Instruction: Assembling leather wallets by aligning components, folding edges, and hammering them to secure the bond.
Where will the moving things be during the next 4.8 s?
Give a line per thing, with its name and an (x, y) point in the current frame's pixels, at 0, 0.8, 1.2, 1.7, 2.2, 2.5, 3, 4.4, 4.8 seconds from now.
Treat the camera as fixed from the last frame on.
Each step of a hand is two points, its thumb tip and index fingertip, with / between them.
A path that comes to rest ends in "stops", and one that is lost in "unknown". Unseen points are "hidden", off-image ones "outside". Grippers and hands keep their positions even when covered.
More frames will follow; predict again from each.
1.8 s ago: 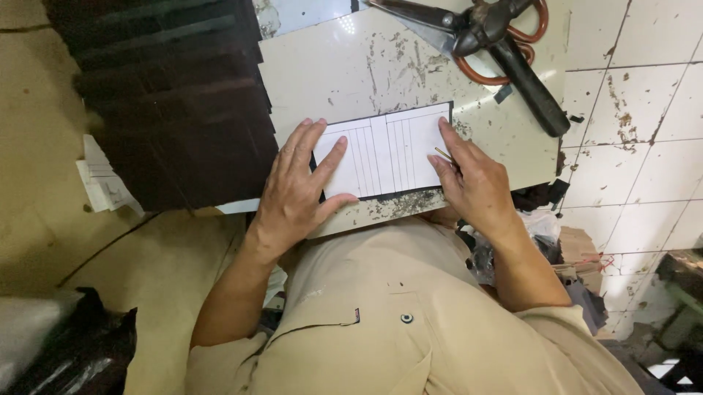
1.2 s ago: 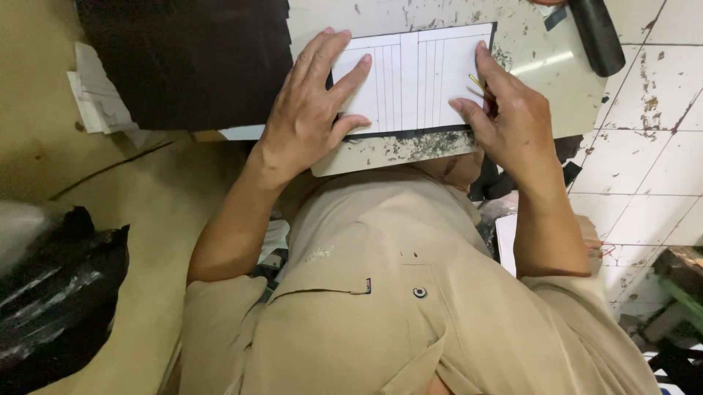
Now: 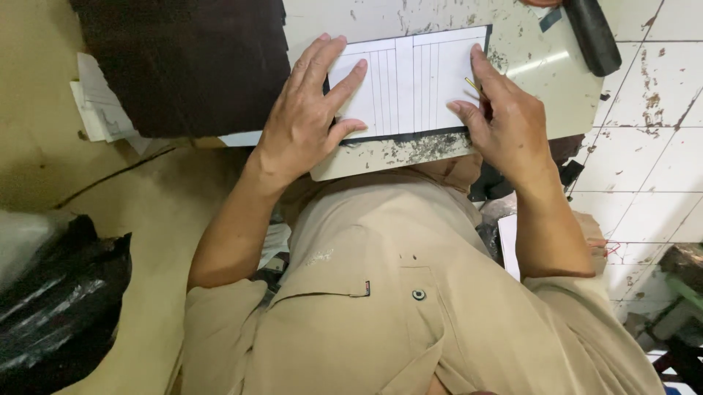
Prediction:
left hand: (364, 127)/(364, 63) (371, 111)/(370, 56) (371, 111)/(368, 66) (368, 110)/(366, 64) (369, 107)/(370, 60) (370, 112)/(367, 70) (366, 123)/(365, 80) (436, 115)/(449, 68) (436, 113)/(454, 61)
right hand: (455, 104)/(478, 49) (455, 101)/(475, 42) (453, 103)/(474, 43) (454, 103)/(474, 46) (453, 99)/(472, 41) (457, 105)/(470, 51) (454, 109)/(476, 52) (460, 105)/(485, 38) (461, 101)/(484, 27)

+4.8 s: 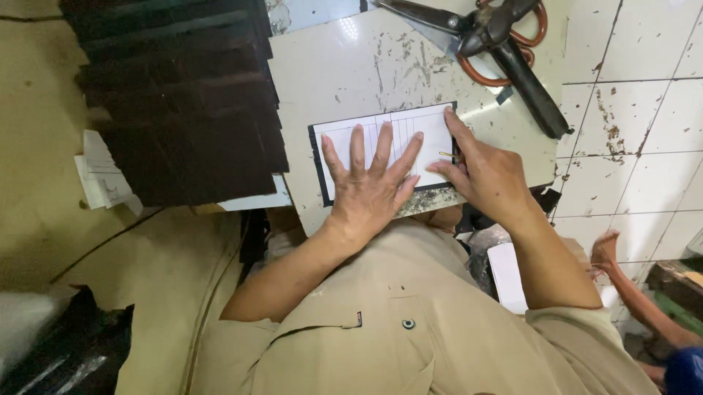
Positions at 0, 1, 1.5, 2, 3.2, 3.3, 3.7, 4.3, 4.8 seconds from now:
thin brass awl: (448, 155) (445, 139) (321, 211) (319, 209) (297, 130) (298, 125) (464, 152) (459, 169) (376, 214)
left hand: (413, 176)/(424, 137) (424, 176)/(417, 135) (385, 167)/(420, 139) (396, 169)/(420, 141) (418, 181)/(419, 141) (418, 182)/(418, 140) (420, 183)/(417, 139) (357, 186)/(410, 172) (357, 186)/(408, 168)
right hand: (433, 168)/(446, 109) (452, 130)/(439, 132) (324, 204)/(322, 201) (319, 203)/(318, 200) (292, 118)/(303, 120) (299, 114)/(305, 117) (478, 138)/(470, 143) (479, 159)/(466, 162) (404, 216)/(394, 214)

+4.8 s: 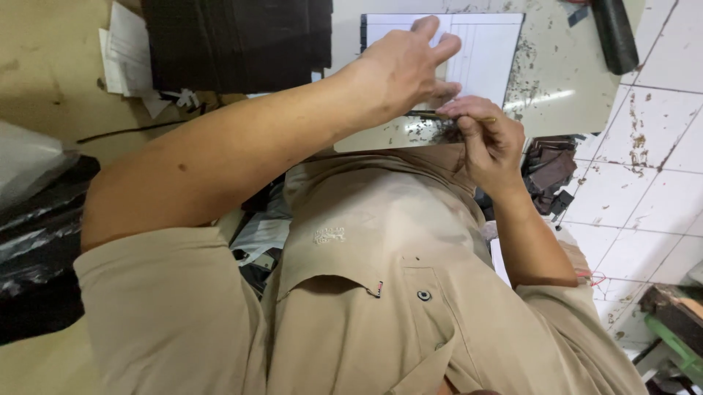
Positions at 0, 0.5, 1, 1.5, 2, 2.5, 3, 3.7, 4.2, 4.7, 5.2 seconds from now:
thin brass awl: (431, 113) (426, 112) (422, 111) (434, 111) (446, 112) (483, 113) (518, 114) (529, 110) (552, 32) (553, 21) (534, 106)
left hand: (404, 100)/(462, 87) (411, 104)/(451, 87) (406, 102)/(448, 87) (412, 97)/(447, 87) (403, 93)/(449, 86) (398, 86)/(460, 80) (416, 84)/(493, 87) (420, 85)/(501, 94) (428, 77)/(499, 94) (427, 82)/(504, 95) (428, 83)/(504, 94)
right hand: (464, 116)/(450, 117) (416, 119)/(406, 127) (450, 111)/(437, 111) (411, 123)/(402, 126) (476, 118)/(458, 120) (507, 124)/(491, 117) (533, 120)/(526, 117) (548, 115)/(537, 113) (563, 30)/(555, 30) (564, 23)/(562, 15) (541, 110)/(535, 110)

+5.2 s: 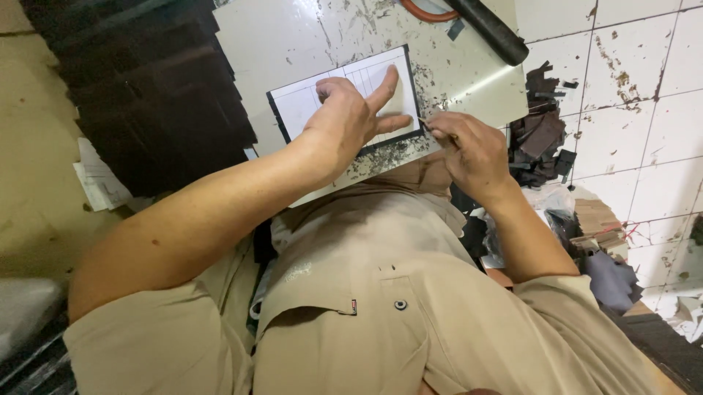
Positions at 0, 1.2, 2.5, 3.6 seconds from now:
white lined card template: (345, 100) (175, 223) (295, 174) (301, 140)
black leather wallet panel: (387, 142) (349, 99) (586, 106) hidden
left hand: (340, 129)/(411, 116) (239, 193)/(249, 187) (266, 173)/(288, 169) outside
right hand: (438, 127)/(433, 129) (348, 140)/(340, 73) (669, 92)/(681, 105) (407, 83)/(410, 71)

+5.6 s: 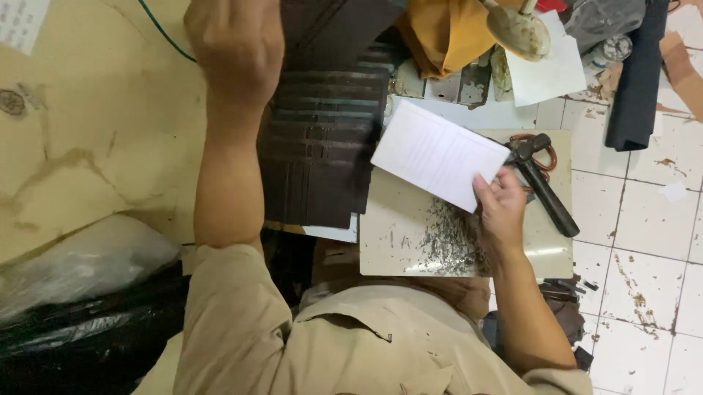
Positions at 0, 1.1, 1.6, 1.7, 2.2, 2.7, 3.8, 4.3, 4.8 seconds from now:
white lined card template: (439, 155) (391, 136) stops
brown leather wallet panel: hidden (422, 247) (438, 238) (439, 236) (436, 234) (432, 233) (438, 236) (439, 237) (434, 234)
black-handled hammer: (542, 181) (542, 181) (542, 181) (533, 185) (520, 188) (459, 222) (522, 190) stops
right hand: (475, 177)/(481, 166) (425, 159)/(428, 144) (498, 183)/(505, 172) (511, 179)/(527, 165) (511, 191)/(512, 181) (453, 224)/(454, 204) (512, 184)/(519, 165) (453, 195)/(458, 180) (405, 194)/(404, 189)

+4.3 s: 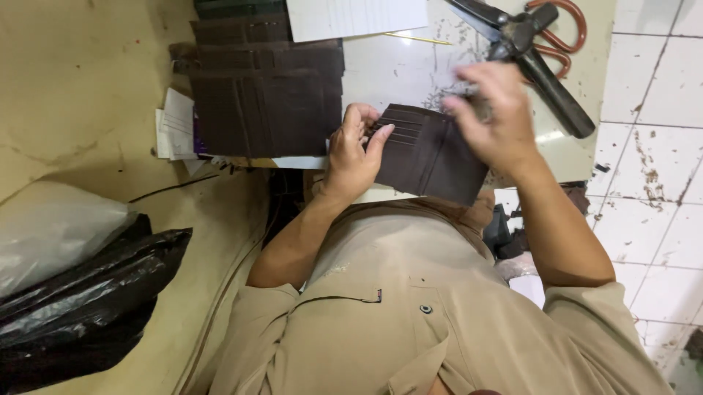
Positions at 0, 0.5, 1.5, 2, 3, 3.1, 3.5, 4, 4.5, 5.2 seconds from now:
left hand: (389, 128)/(376, 119) (392, 129)/(376, 104) (393, 131)/(370, 106) (395, 135)/(375, 95) (416, 142)/(404, 105) (418, 143)/(408, 107) (421, 141)/(416, 111) (442, 161)/(426, 113) (441, 162)/(436, 116) (451, 164)/(452, 121)
right hand: (446, 96)/(453, 73) (386, 100)/(384, 95) (387, 106)/(378, 102) (401, 109)/(394, 103) (428, 120)/(420, 114) (433, 120)/(424, 115) (440, 123)/(431, 120) (449, 134)/(440, 122) (461, 136)/(450, 127) (481, 145)/(470, 134)

